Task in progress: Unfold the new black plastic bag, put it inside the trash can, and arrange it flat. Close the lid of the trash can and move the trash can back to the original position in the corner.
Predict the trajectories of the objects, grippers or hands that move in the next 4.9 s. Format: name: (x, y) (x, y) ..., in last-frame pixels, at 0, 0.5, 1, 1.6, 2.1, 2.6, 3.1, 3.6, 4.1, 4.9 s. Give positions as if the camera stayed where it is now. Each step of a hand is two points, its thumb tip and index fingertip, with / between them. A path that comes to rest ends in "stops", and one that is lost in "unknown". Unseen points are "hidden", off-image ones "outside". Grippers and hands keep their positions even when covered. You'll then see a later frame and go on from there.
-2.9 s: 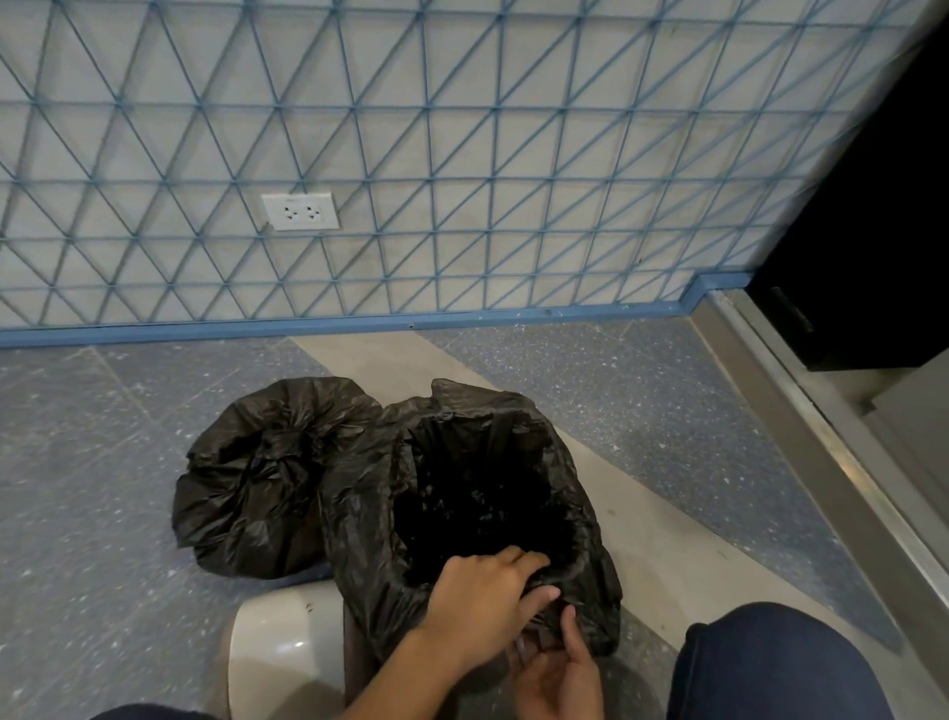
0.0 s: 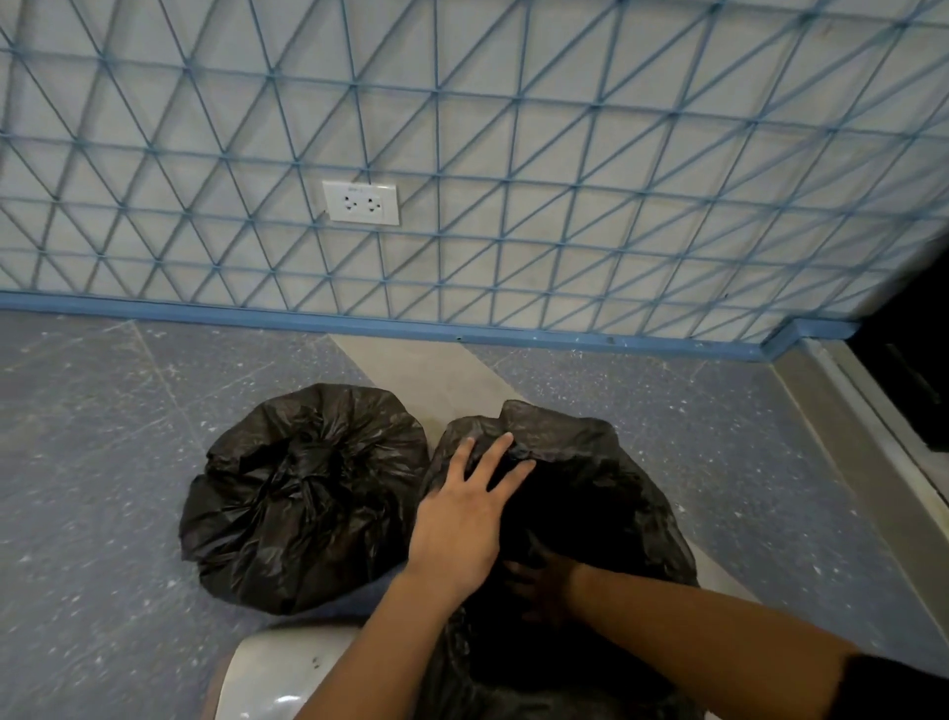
black plastic bin liner: (560, 557) (560, 565) (558, 574) (594, 556) stops
white and beige swing lid: (285, 678) (285, 678) (285, 678) (285, 678) outside outside (294, 594) (606, 483) (571, 564) (565, 561)
left hand: (489, 503)/(536, 444) (492, 504)/(517, 460) (454, 456)/(474, 429) outside (196, 703)/(210, 712) (89, 706)/(133, 706) (113, 523)/(174, 544) (467, 421)/(509, 450) (443, 520)/(461, 507) (442, 526)/(447, 503)
right hand: (532, 619)/(510, 593) (521, 508)/(533, 522) (543, 440)/(544, 435) (283, 714)/(290, 652) unknown

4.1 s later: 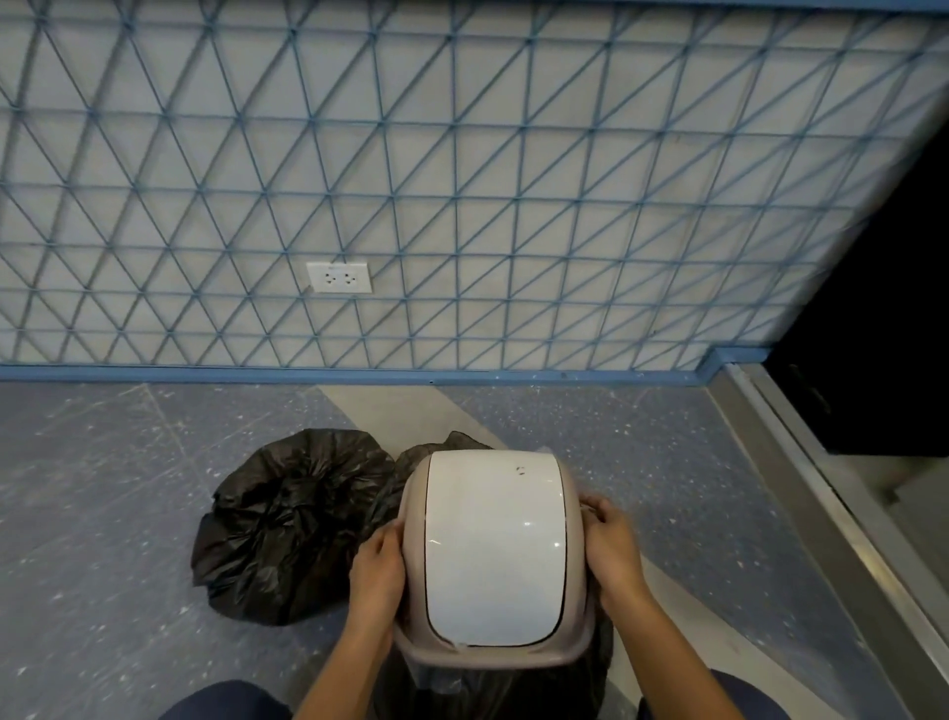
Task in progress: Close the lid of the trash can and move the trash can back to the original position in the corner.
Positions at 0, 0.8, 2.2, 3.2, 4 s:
black plastic bin liner: (497, 687) (497, 687) (577, 320) (818, 334) (788, 378)
trash can body: (497, 695) (497, 695) hidden (794, 381) (772, 402)
white and beige swing lid: (495, 554) (493, 553) (620, 426) (790, 288) (764, 333)
left hand: (395, 524)/(413, 516) (397, 531)/(404, 515) (466, 443)/(473, 460) (693, 295)/(685, 326) (700, 341)/(701, 349)
right hand: (576, 507)/(563, 498) (584, 516)/(555, 523) (737, 448)/(694, 442) (871, 300)/(845, 292) (822, 346)/(806, 337)

